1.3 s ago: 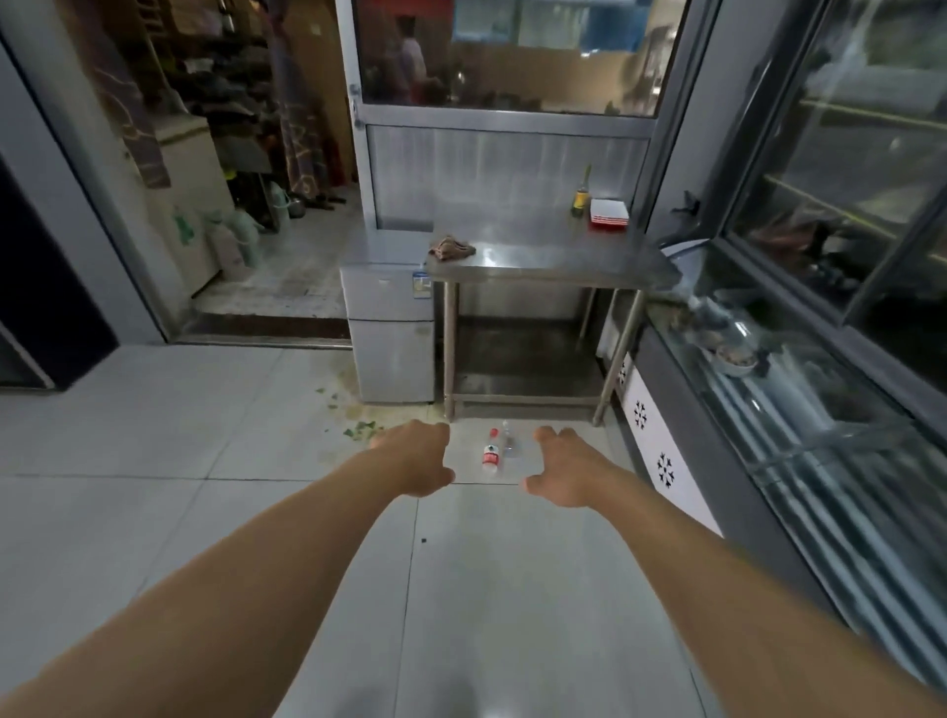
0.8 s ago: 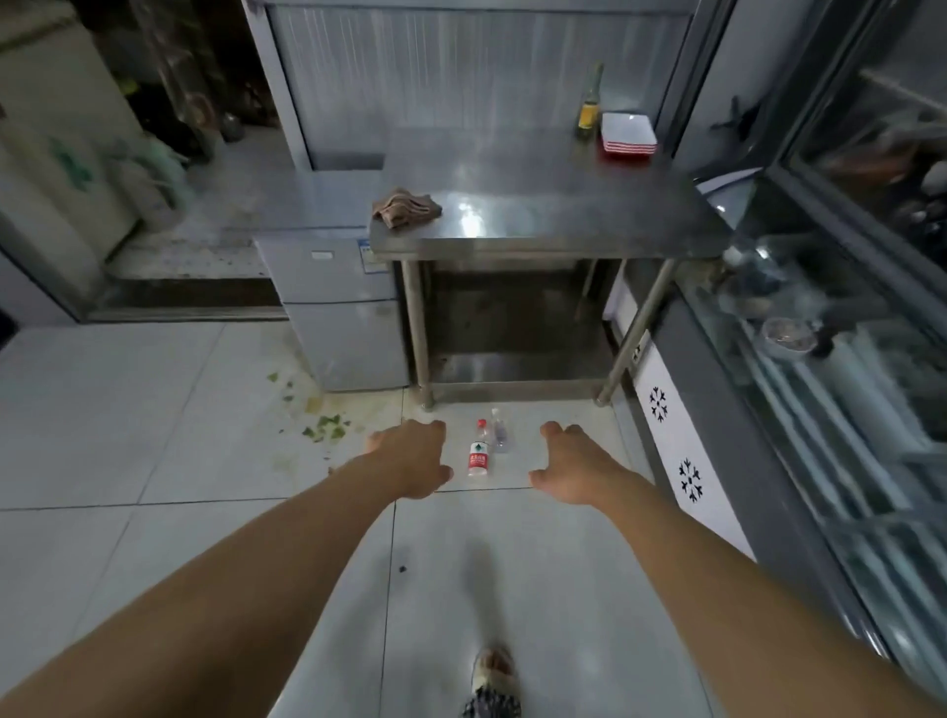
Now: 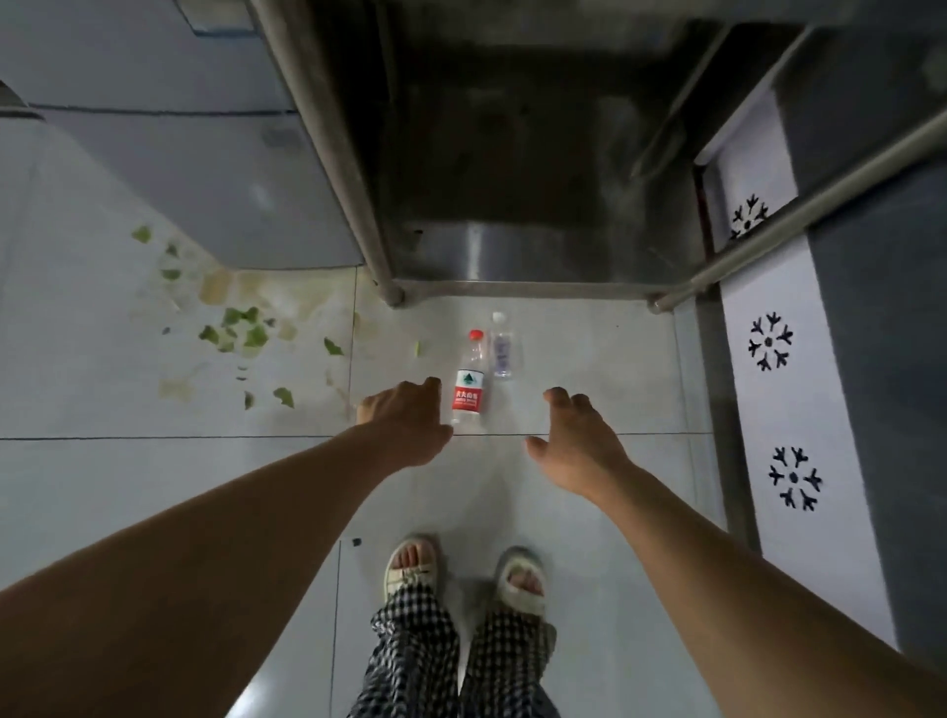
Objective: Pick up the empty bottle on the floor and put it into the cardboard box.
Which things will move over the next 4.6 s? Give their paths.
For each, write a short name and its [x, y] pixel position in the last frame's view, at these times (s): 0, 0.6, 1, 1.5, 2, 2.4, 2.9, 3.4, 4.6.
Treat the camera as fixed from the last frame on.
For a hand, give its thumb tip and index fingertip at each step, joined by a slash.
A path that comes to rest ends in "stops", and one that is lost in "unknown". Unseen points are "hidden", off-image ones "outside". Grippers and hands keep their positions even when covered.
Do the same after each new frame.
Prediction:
red-capped plastic bottle with red and white label: [469, 385] [469, 385] [472, 376] [450, 382] [452, 383] [495, 517] hidden hidden hidden
small clear bottle with white cap: [502, 346] [502, 346] [501, 343] [507, 372] [564, 384] [711, 613] hidden hidden hidden
left hand: [450, 418]/[433, 387] [480, 398]/[457, 377] [478, 393]/[457, 376] [458, 400]/[431, 382] [464, 414]/[411, 376] [504, 587]/[439, 472] unknown
right hand: [527, 434]/[548, 395] [499, 376]/[520, 355] [488, 362]/[514, 348] [506, 396]/[527, 380] [572, 433]/[605, 397] [700, 711]/[791, 658] unknown

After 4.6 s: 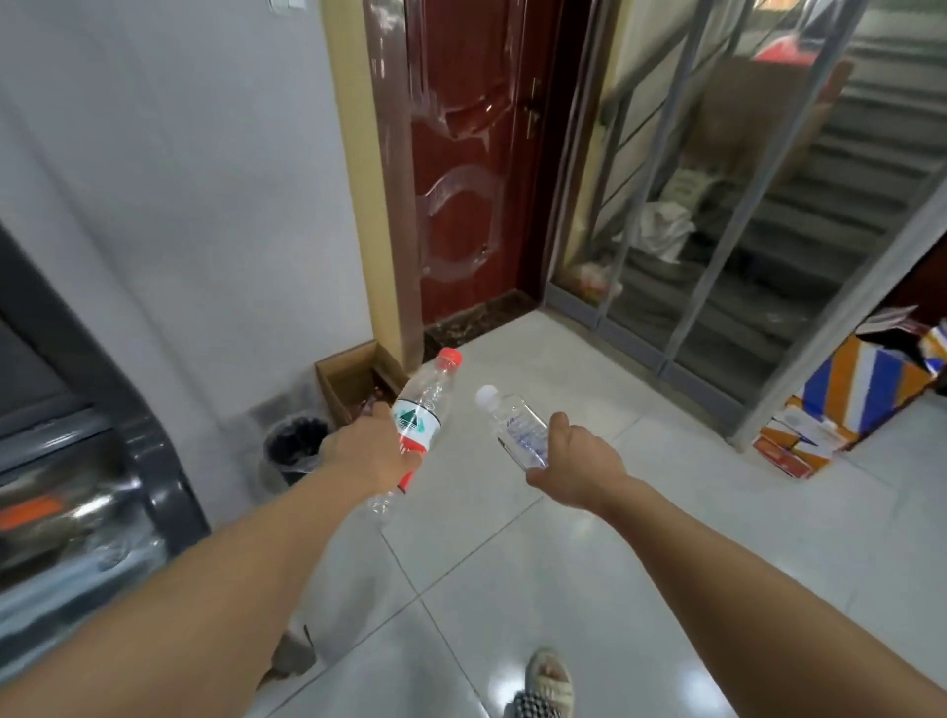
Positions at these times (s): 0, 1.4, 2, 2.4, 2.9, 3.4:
red-capped plastic bottle with red and white label: [414, 426] [411, 247] [396, 287] [392, 310] [390, 358] [387, 412]
small clear bottle with white cap: [519, 431] [445, 208] [396, 243] [379, 277] [371, 342] [372, 397]
left hand: [417, 449]/[383, 412] [425, 244]/[399, 248] [407, 280]/[387, 296] [399, 301]/[390, 323] [392, 349]/[393, 369] [392, 406]/[387, 426]
right hand: [531, 467]/[556, 436] [454, 221]/[452, 211] [411, 251]/[398, 245] [393, 281]/[380, 278] [384, 342]/[370, 342] [382, 398]/[367, 396]

